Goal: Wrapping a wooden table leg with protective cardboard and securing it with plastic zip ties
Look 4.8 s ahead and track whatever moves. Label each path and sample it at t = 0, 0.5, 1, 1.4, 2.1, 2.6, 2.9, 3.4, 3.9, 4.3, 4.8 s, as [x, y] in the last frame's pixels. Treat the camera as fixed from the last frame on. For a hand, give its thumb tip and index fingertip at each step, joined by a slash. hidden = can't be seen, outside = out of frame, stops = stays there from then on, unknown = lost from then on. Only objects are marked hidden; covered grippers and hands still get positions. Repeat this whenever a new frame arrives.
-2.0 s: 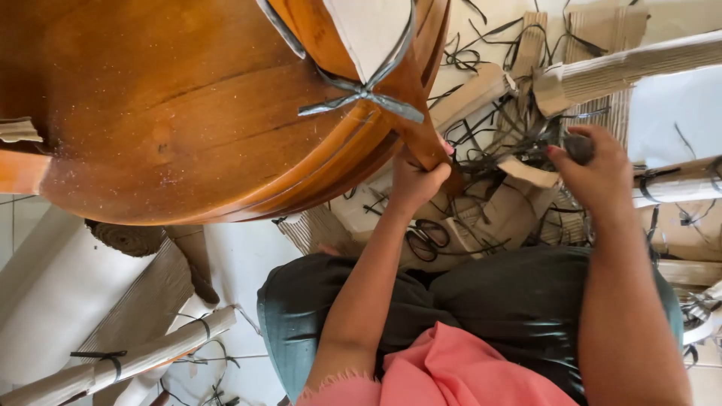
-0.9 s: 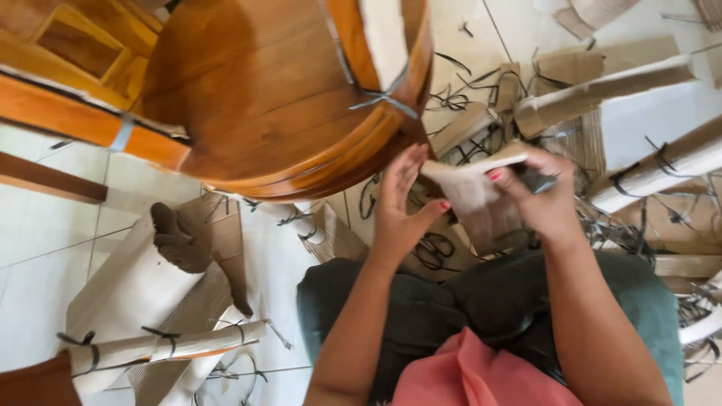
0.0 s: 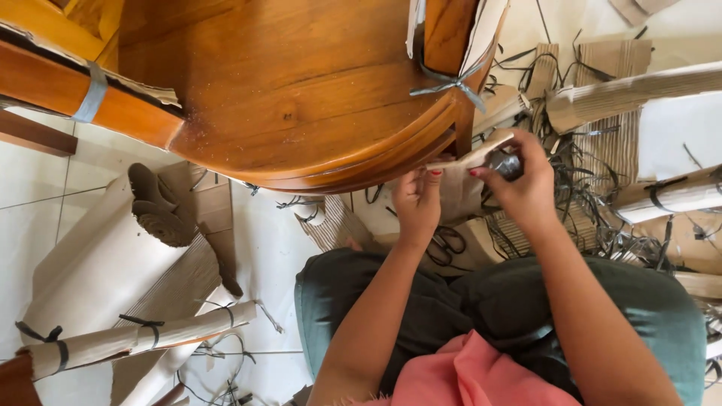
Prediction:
corrugated cardboard piece: [460, 183] [456, 155] [453, 163] [463, 167] [460, 161] stops
dark grey plastic tie strip: [504, 165] [464, 177] [476, 168] [472, 156] [460, 182] [464, 195] [469, 192] [474, 197] [484, 186] [471, 189] [524, 146]
left hand: [433, 171]/[429, 157] [433, 160]/[421, 141] [438, 157]/[440, 157] [439, 171]/[445, 165] [451, 173]/[451, 174] [476, 193]/[470, 191] [469, 189]/[469, 192] [472, 197]/[474, 180] [477, 202]/[478, 189] [468, 195]/[466, 185] [436, 176]/[440, 175]
right hand: [471, 171]/[502, 136] [453, 159]/[473, 133] [454, 157]/[473, 135] [497, 179]/[486, 141] [475, 198]/[469, 197] [471, 197]/[482, 177] [480, 189]/[476, 181] [484, 197]/[481, 165] [491, 197]/[491, 173] [474, 215]/[473, 197] [556, 151]/[554, 160]

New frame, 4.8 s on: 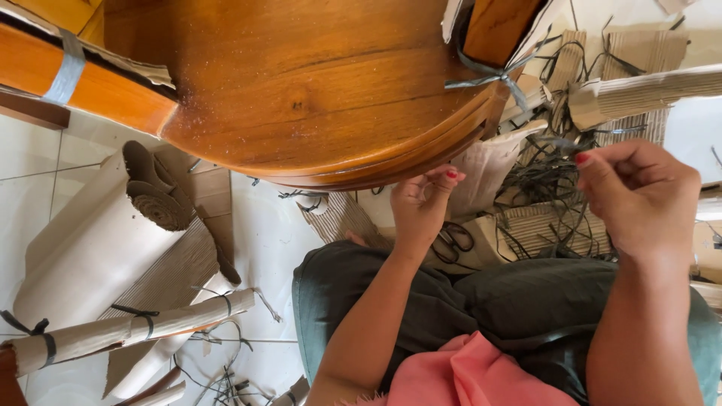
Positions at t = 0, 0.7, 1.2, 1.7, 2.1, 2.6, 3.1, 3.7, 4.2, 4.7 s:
dark grey plastic tie strip: [553, 147] [515, 194] [510, 183] [533, 178] [541, 166] [508, 210] [622, 164] [637, 143] [525, 143] [506, 145]
left hand: [453, 175]/[456, 173] [498, 191]/[500, 179] [469, 186]/[477, 178] [495, 231]/[509, 221] [516, 205]/[525, 210] [492, 203]/[496, 217] [457, 181]/[460, 190] [494, 159]/[459, 127] [490, 157]/[440, 114] [461, 168]/[436, 135]
right hand: [588, 154]/[584, 164] [539, 204]/[533, 210] [526, 191]/[525, 190] [530, 184]/[530, 179] [541, 170]/[538, 173] [528, 214]/[521, 224] [663, 173]/[657, 179] [663, 153]/[664, 162] [523, 136]/[524, 139] [474, 168]/[495, 120]

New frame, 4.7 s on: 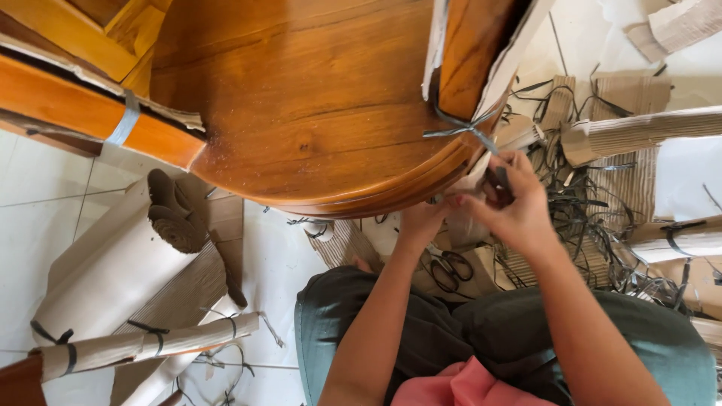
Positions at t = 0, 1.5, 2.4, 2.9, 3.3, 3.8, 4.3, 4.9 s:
corrugated cardboard piece: [467, 203] [468, 200] [483, 208] [467, 209] [475, 211] [464, 210] stops
dark grey plastic tie strip: [496, 180] [469, 197] [492, 203] [482, 213] [470, 210] [468, 193] [466, 198] [458, 203]
left hand: [458, 201]/[435, 170] [450, 208]/[469, 209] [473, 191]/[485, 181] [482, 220]/[487, 181] [455, 199]/[476, 186] [446, 182]/[448, 188] [453, 212]/[461, 211] [444, 200]/[453, 201]
right hand: [468, 201]/[485, 158] [452, 176]/[473, 157] [496, 200]/[481, 203] [481, 193]/[480, 199] [483, 200]/[481, 208] [483, 198]/[468, 194] [484, 195]/[477, 203] [480, 199]/[485, 200]

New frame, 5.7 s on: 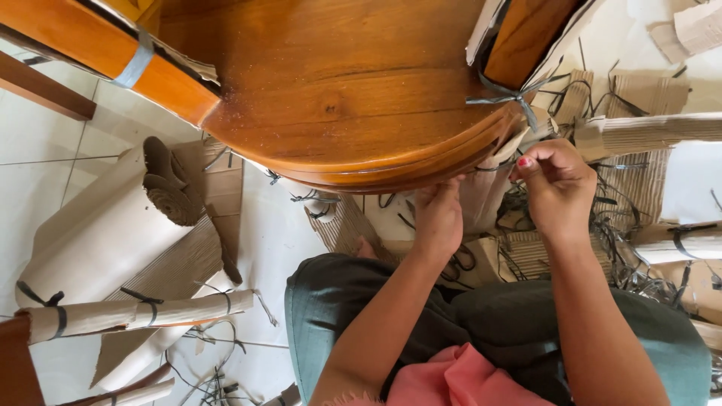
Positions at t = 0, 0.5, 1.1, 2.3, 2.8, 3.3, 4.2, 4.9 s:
dark grey plastic tie strip: [491, 168] [506, 176] [491, 181] [480, 173] [475, 173] [480, 176] [474, 180] [483, 171]
left hand: [453, 174]/[459, 174] [492, 185]/[490, 175] [486, 180]/[503, 168] [477, 183]/[461, 164] [477, 185]/[448, 180] [472, 181]/[453, 157] [467, 189]/[464, 169] [448, 187]/[444, 170]
right hand: [521, 154]/[519, 166] [521, 187]/[504, 196] [499, 179]/[497, 182] [496, 180]/[485, 180] [491, 177]/[482, 175] [487, 185]/[487, 184] [482, 186]/[486, 181] [509, 186]/[520, 162]

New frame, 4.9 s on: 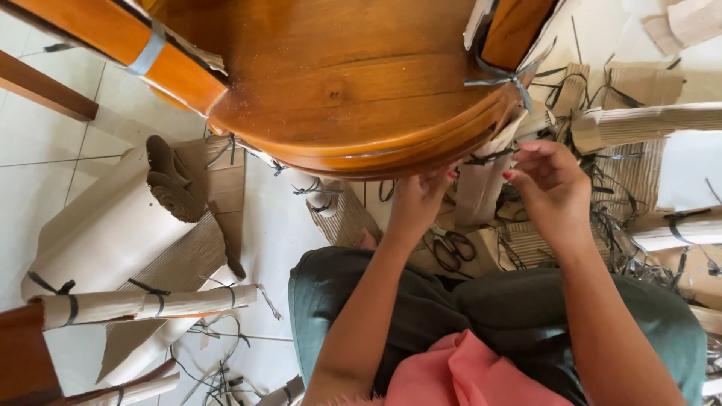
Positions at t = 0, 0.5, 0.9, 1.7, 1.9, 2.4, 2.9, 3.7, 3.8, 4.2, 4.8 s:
dark grey plastic tie strip: hidden hidden [455, 231] [474, 211] [473, 218] [471, 220] [520, 210] [533, 185] [534, 185] [542, 186] [477, 170]
left hand: [451, 174]/[447, 158] [433, 271]/[436, 257] [428, 251]/[427, 242] [441, 231]/[446, 248] [440, 210]/[447, 227] [437, 203]/[447, 202] [461, 203]/[450, 186] [470, 196]/[468, 193] [468, 196]/[467, 192] [467, 196]/[466, 192] [445, 175]/[425, 163]
right hand: [511, 172]/[522, 148] [491, 245]/[493, 250] [479, 234]/[493, 240] [499, 206]/[502, 210] [496, 206]/[499, 213] [499, 234]/[494, 239] [591, 217]/[580, 219] [600, 172]/[598, 174] [603, 179]/[601, 177] [617, 179]/[619, 178] [507, 165]/[497, 158]

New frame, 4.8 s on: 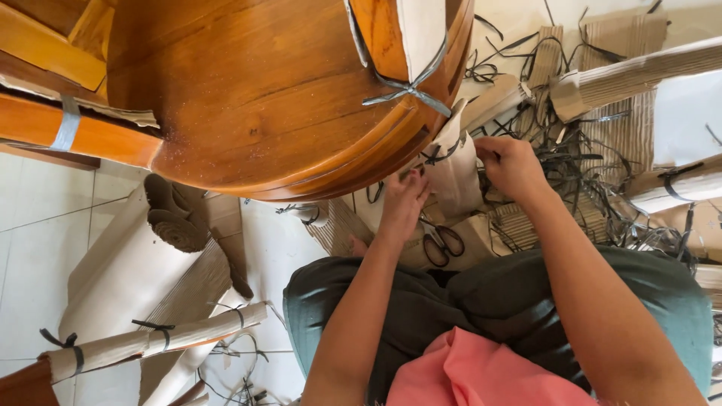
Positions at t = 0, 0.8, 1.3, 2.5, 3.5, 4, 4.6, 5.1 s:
dark grey plastic tie strip: [451, 160] [433, 207] [446, 190] [473, 196] [452, 195] [456, 195] [455, 201] [451, 192]
left hand: [418, 171]/[401, 160] [420, 213]/[424, 215] [443, 203]/[452, 211] [463, 197]/[480, 186] [442, 187]/[440, 184] [441, 201]/[444, 196] [444, 194]/[449, 202] [423, 187]/[427, 194]
right hand: [481, 149]/[470, 145] [451, 196]/[465, 157] [452, 186]/[466, 150] [483, 207]/[477, 208] [463, 199]/[457, 201] [476, 207]/[470, 205] [464, 200]/[457, 196] [468, 187]/[465, 192]

